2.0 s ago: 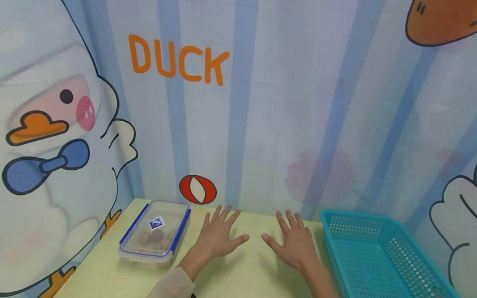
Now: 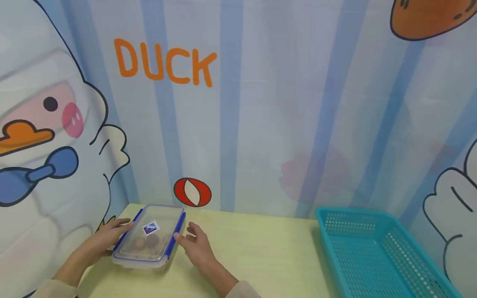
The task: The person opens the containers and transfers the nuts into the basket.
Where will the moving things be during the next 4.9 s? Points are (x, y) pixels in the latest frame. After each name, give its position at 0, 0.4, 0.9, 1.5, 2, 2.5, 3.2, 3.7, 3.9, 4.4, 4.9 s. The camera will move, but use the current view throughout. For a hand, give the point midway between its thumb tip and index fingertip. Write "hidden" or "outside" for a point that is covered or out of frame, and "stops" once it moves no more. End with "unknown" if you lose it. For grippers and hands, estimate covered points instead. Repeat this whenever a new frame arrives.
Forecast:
clear plastic container: (149, 243) (149, 243) (159, 239) (216, 232) (251, 239) (257, 248) stops
clear lid with blue rim: (150, 233) (150, 233) (159, 229) (216, 224) (251, 230) (256, 240) stops
left hand: (140, 215) (141, 221) (150, 218) (199, 213) (230, 219) (235, 227) stops
right hand: (187, 221) (178, 226) (185, 226) (236, 219) (268, 224) (273, 233) (275, 228) stops

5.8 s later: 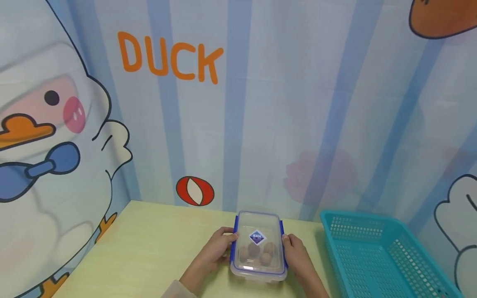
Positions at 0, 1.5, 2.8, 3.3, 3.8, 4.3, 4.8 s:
clear lid with blue rim: (259, 243) (260, 244) (260, 245) (263, 242) (260, 219) (260, 213) (242, 220)
left hand: (237, 225) (239, 227) (239, 231) (240, 225) (233, 202) (224, 191) (216, 203)
right hand: (279, 231) (273, 230) (279, 235) (280, 231) (281, 211) (281, 207) (263, 217)

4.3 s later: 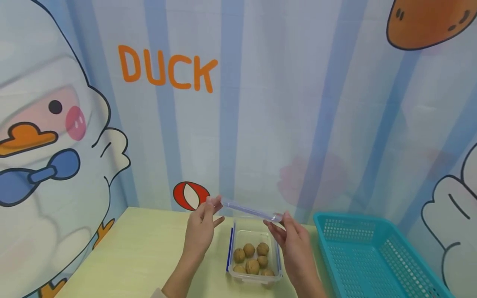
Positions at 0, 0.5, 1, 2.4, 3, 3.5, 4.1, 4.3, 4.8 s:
clear lid with blue rim: (250, 210) (235, 218) (196, 223) (175, 245) stops
left hand: (219, 194) (212, 206) (178, 216) (159, 234) (159, 238) (159, 237) (199, 215) (212, 215) (231, 225)
right hand: (275, 208) (257, 219) (223, 221) (202, 242) (200, 243) (199, 240) (247, 220) (261, 221) (272, 230)

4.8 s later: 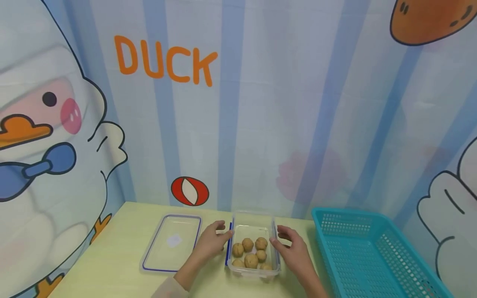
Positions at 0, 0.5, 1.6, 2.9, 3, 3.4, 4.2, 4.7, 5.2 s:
walnut: (247, 244) (247, 244) (248, 245) (247, 244) (248, 244) (247, 243) (248, 238) (257, 237) (302, 234)
right hand: (271, 225) (269, 222) (245, 234) (246, 237) (246, 237) (246, 235) (247, 231) (253, 231) (296, 229)

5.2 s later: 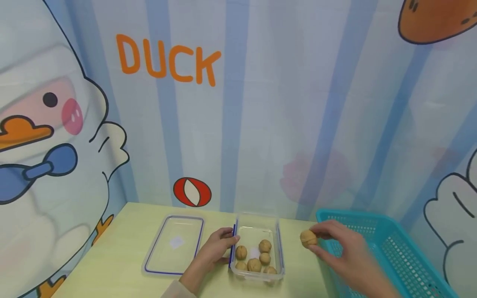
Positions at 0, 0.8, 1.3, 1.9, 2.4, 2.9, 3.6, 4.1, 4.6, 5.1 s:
walnut: (309, 238) (350, 254) (349, 258) (343, 268) stops
walnut: (265, 246) (265, 246) (265, 246) (265, 246) (265, 246) (265, 246) (264, 246) (265, 247) (278, 228) (324, 223)
right hand: (301, 233) (338, 244) (337, 247) (338, 246) (312, 227) (265, 221) (261, 237) (262, 241) (272, 224) (312, 218)

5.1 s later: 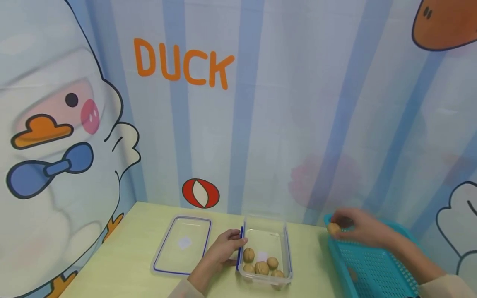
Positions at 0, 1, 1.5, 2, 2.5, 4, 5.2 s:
walnut: (334, 228) (342, 242) (342, 251) stops
walnut: (248, 255) (248, 255) (248, 255) (248, 255) (248, 255) (263, 249) (345, 229)
right hand: (322, 223) (330, 236) (328, 224) (288, 218) (254, 227) (258, 241) (333, 223)

